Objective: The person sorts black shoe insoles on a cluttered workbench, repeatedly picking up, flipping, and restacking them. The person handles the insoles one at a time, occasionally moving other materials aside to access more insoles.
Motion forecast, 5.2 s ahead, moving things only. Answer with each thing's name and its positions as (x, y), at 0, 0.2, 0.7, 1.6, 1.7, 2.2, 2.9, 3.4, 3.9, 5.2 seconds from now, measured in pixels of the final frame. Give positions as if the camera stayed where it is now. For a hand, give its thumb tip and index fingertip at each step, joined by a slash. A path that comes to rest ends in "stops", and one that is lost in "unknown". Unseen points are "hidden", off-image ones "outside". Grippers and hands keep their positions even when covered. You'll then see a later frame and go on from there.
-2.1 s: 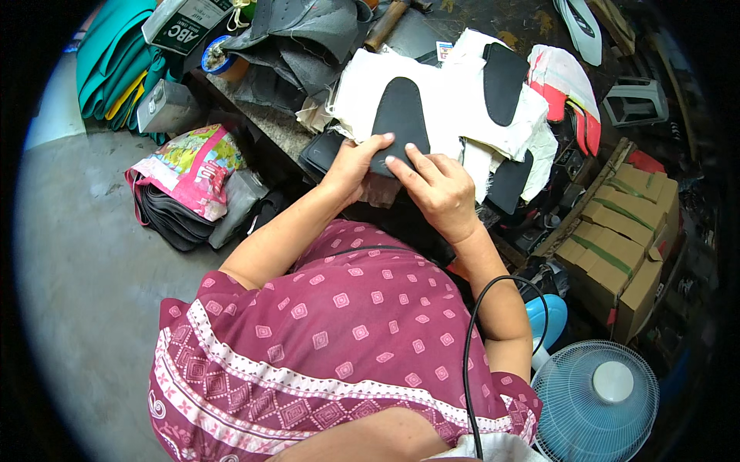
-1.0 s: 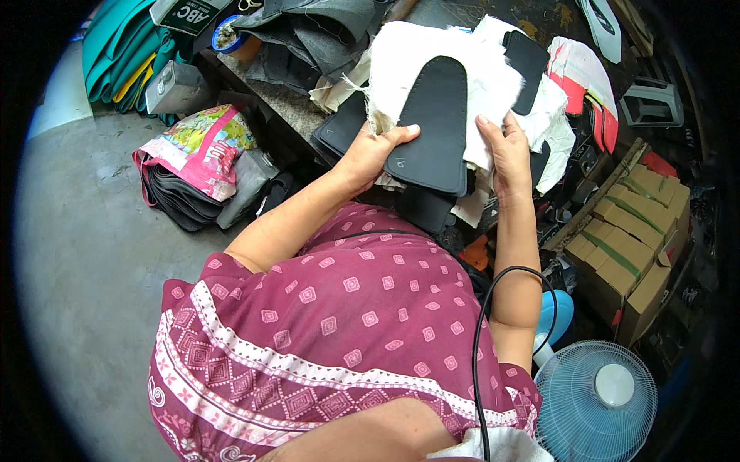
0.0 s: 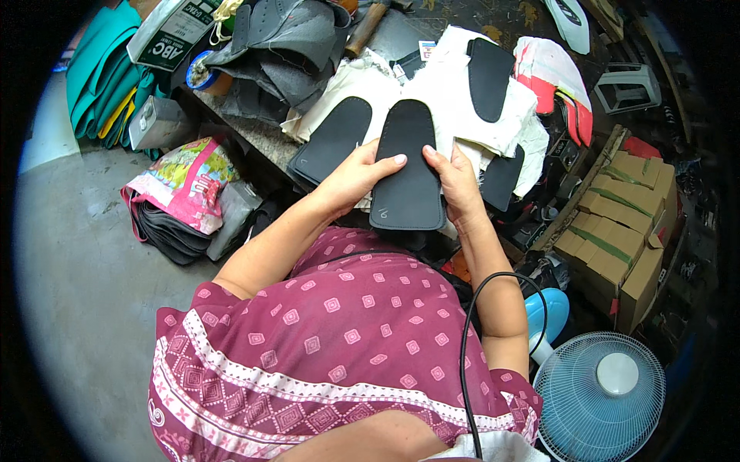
stack of black insole-shaped pieces with white fabric: (409, 156) (412, 150) (495, 89) (488, 71) stops
stack of black insole-shaped pieces with white fabric: (339, 129) (339, 129) (339, 129) (339, 129) (339, 129) (339, 129) (339, 129) (339, 134) (345, 137) (392, 142)
left hand: (405, 157)/(410, 149) (406, 147)/(413, 143) (495, 91)/(490, 85) (483, 86)/(493, 69) (482, 86)/(490, 68) (412, 118)/(411, 109) (406, 182)/(399, 169) (323, 165)/(299, 146) (334, 160)/(305, 142) (367, 132)/(385, 144)
right hand: (426, 146)/(420, 135) (426, 140)/(443, 119) (509, 115)/(529, 97) (495, 103)/(501, 87) (495, 101)/(501, 85) (481, 158)/(476, 154) (439, 214)/(446, 183) (439, 211)/(444, 184) (439, 206)/(444, 181) (405, 195)/(411, 155)

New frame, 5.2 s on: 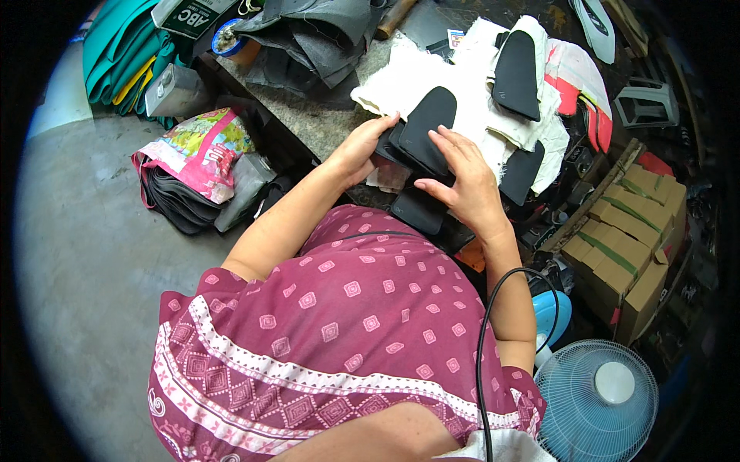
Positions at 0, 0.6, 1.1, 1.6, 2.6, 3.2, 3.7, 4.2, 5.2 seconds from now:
stack of black insole-shaped pieces with white fabric: (425, 118) (423, 125) (420, 119) (430, 115) (420, 121) (427, 121) (421, 101) (430, 136) (446, 139)
left hand: (393, 112)/(409, 125) (396, 131)/(406, 134) (394, 122)/(402, 128) (408, 116)/(426, 122) (396, 108)/(413, 120) (405, 144)/(414, 138) (398, 130)/(405, 123) (394, 121)/(399, 108) (428, 143)/(423, 118)
right hand: (427, 177)/(437, 138) (451, 151)/(453, 137) (454, 143)/(457, 126) (428, 155)/(443, 121) (438, 148)/(436, 128) (458, 144)/(459, 121) (469, 132)/(487, 111) (436, 148)/(446, 124) (449, 151)/(458, 124)

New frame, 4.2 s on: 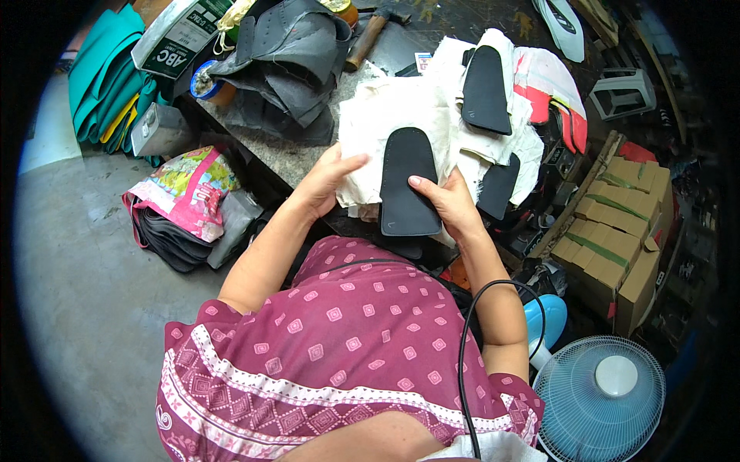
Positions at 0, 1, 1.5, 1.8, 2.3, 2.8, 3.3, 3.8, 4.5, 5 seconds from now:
stack of black insole-shaped pieces with white fabric: (405, 164) (423, 164) (419, 183) (484, 103) (493, 85) (500, 82) (435, 78) (516, 90) (495, 82) (486, 70)
left hand: (367, 154)/(373, 139) (401, 172)/(395, 147) (378, 194)/(401, 174) (402, 71)/(389, 42) (465, 100)/(455, 71) (470, 105)/(448, 72) (420, 78)/(420, 70) (495, 95)/(498, 101) (474, 88)/(458, 64) (460, 83)/(448, 53)
right hand: (410, 176)/(420, 150) (423, 178)/(430, 149) (412, 210)/(405, 158) (501, 122)/(500, 109) (498, 103)/(516, 104) (508, 98)/(517, 93) (469, 108)/(537, 98) (524, 96)/(516, 89) (494, 94)/(519, 87) (489, 83)/(513, 76)

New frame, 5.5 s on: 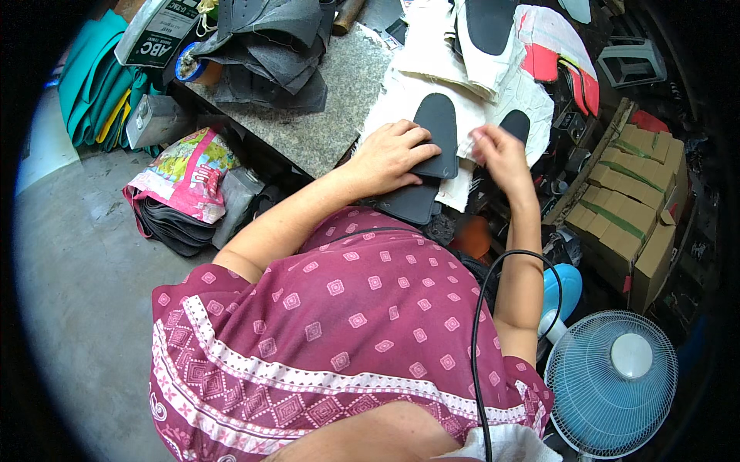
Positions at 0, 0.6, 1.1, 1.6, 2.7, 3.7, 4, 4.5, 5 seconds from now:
stack of black insole-shaped pieces with white fabric: (434, 126) (445, 122) (433, 104) (418, 92) (410, 93) (448, 123) (434, 126) (407, 124) (452, 74)
left hand: (417, 180)/(438, 149) (370, 123)/(381, 144) (270, 62)/(312, 46) (388, 100)/(391, 89) (392, 104)/(389, 87) (438, 126)/(434, 92) (429, 122)/(434, 106) (405, 95)/(418, 87) (443, 73)/(439, 49)
right hand: (475, 134)/(472, 134) (466, 165)/(473, 126) (467, 147)/(465, 108) (473, 131)/(486, 103) (463, 120)/(486, 97) (462, 115)/(455, 110) (450, 111)/(481, 82) (439, 138)/(447, 111) (473, 104)/(475, 93)

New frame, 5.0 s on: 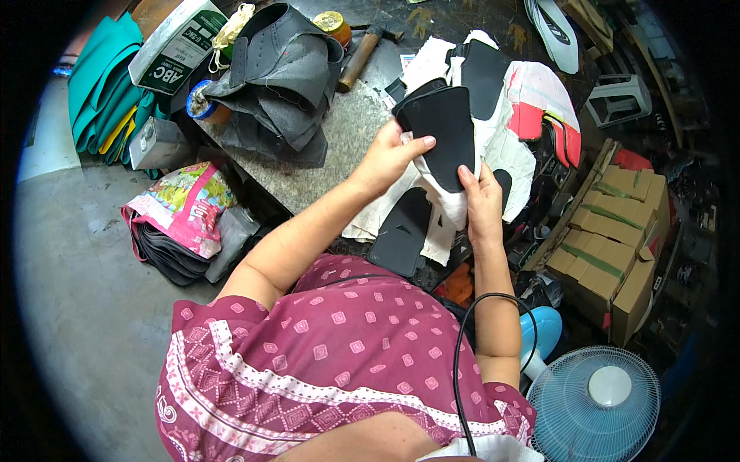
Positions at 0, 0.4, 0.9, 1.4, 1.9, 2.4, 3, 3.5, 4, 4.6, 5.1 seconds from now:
stack of black insole-shaped pieces with white fabric: (442, 142) (465, 139) (497, 114) (492, 111) (495, 78) (482, 90) stops
stack of black insole-shaped pieces with white fabric: (404, 224) (404, 224) (404, 224) (404, 224) (404, 224) (404, 224) (404, 224) (404, 224) (407, 216) (426, 200) (399, 189)
left hand: (434, 140)/(432, 115) (472, 118)/(471, 103) (481, 96)/(464, 78) (494, 92)/(484, 27) (494, 68)/(481, 62) (484, 78)/(497, 54) (480, 74)/(494, 57) (420, 129)/(423, 117) (383, 214)/(384, 206) (375, 182)/(366, 164) (379, 197)/(380, 182)
right hand: (459, 167)/(462, 155) (470, 153)/(504, 122) (495, 140)/(522, 116) (498, 133)/(511, 99) (514, 106)/(533, 90) (493, 107)/(499, 90) (550, 140)/(541, 121) (516, 193)/(518, 190) (433, 235)/(449, 235) (446, 216)/(453, 189) (436, 204)/(463, 165)

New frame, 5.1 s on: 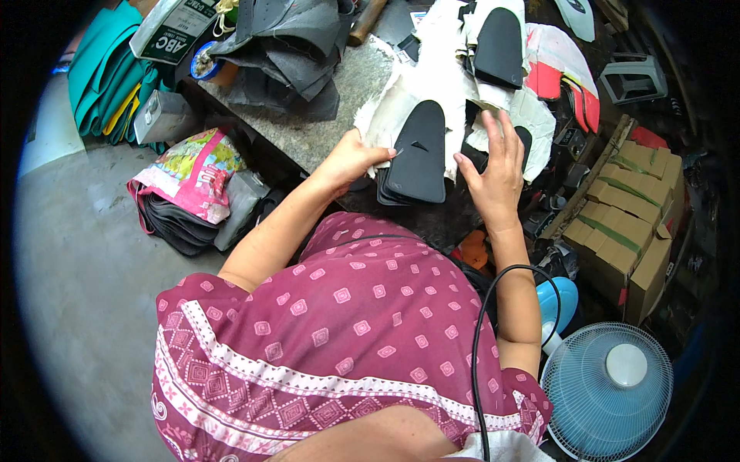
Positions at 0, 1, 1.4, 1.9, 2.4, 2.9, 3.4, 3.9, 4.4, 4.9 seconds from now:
stack of black insole-shaped pieces with white fabric: (416, 139) (399, 132) (400, 135) (401, 134) (394, 132) (398, 135) (402, 131) (398, 131) (398, 129) (437, 131)
left hand: (395, 149)/(396, 135) (381, 171)/(386, 146) (377, 155)/(387, 146) (376, 149)/(387, 145) (374, 148)/(385, 137) (378, 167)/(379, 148) (378, 166)/(380, 145) (381, 156)/(379, 141) (380, 163)/(380, 147) (408, 175)/(413, 150)
right hand: (455, 157)/(483, 116) (433, 160)/(426, 142) (439, 154)/(435, 134) (445, 153)/(444, 131) (419, 191)/(409, 166) (449, 160)/(441, 150) (433, 192)/(424, 174) (454, 165)/(449, 152) (453, 165)/(449, 153) (445, 153)/(446, 137)

